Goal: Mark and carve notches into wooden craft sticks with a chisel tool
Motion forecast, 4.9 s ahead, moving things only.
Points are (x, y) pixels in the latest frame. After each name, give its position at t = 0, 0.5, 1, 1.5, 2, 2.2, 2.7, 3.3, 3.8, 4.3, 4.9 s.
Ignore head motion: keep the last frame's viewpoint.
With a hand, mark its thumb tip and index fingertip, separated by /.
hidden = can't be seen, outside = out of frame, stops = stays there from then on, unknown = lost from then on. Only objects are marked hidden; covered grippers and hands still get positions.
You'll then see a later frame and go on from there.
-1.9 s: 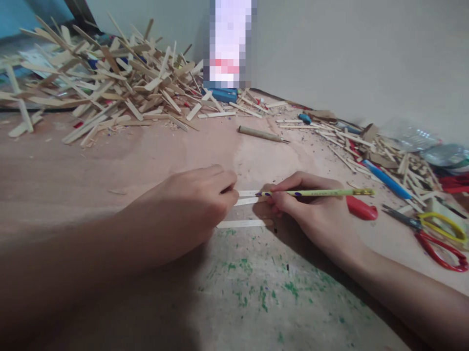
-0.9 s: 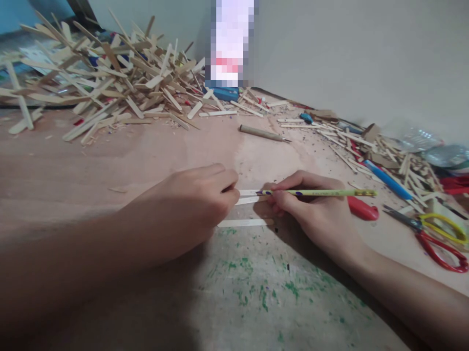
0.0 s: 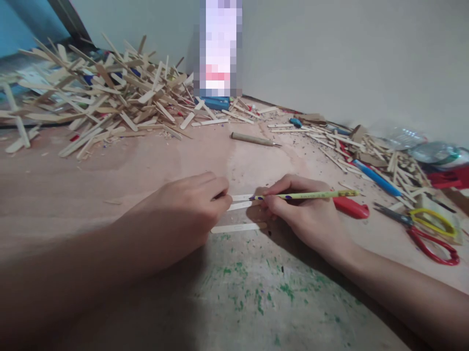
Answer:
yellow pencil: (305, 195) (303, 196) (300, 196) (300, 196) (299, 198) (307, 198) (299, 203) (245, 177) (244, 178) (248, 175) (252, 174)
left hand: (207, 203)/(216, 216) (207, 203)/(218, 215) (207, 202)/(218, 213) (210, 202)/(220, 213) (210, 201)/(219, 214) (208, 204)/(223, 216) (212, 196)/(227, 206) (221, 204)/(228, 222) (220, 208)/(227, 223) (218, 214)/(223, 230) (224, 221)/(222, 235)
right hand: (261, 198)/(265, 202) (262, 198)/(266, 203) (259, 198)/(262, 202) (258, 199)/(262, 203) (259, 199)/(261, 204) (265, 191)/(266, 200) (274, 187)/(265, 187) (253, 189)/(259, 181) (252, 190)/(256, 181) (254, 188)/(259, 177) (262, 181)/(264, 183)

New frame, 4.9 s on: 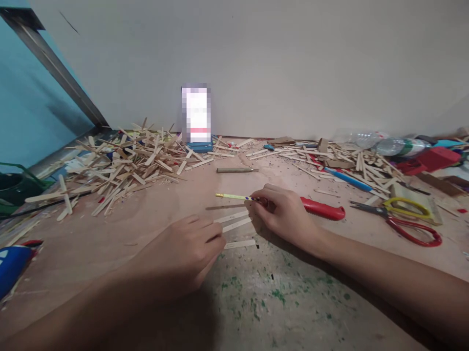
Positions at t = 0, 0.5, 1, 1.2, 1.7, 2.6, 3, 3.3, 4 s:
yellow pencil: (237, 197) (235, 196) (237, 189) (243, 182) (275, 185) (277, 186) (276, 186) (279, 185) (277, 190)
wooden craft stick: (237, 244) (239, 269) (241, 263) (242, 260) (240, 260) (242, 255) stops
left hand: (216, 241)/(218, 254) (213, 255)/(219, 270) unknown
right hand: (246, 202)/(249, 202) (252, 200)/(246, 204) (254, 196)/(248, 200) (255, 196)/(251, 200) (254, 196)/(254, 197) (255, 197)/(255, 201) (253, 197)/(255, 201) (256, 198)/(258, 200) (251, 196)/(249, 197)

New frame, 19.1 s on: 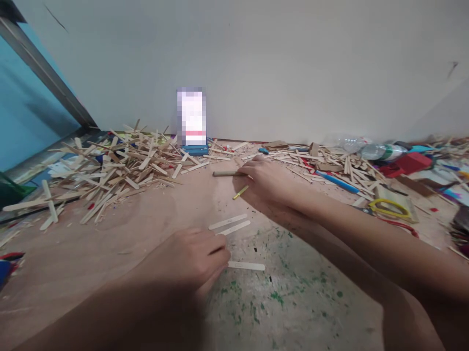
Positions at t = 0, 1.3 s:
wooden craft stick: (243, 265) (232, 250)
wooden-handled chisel: (232, 174) (268, 222)
left hand: (220, 256)/(218, 270) (216, 247)/(218, 263)
right hand: (236, 186)/(235, 175) (241, 234)/(238, 231)

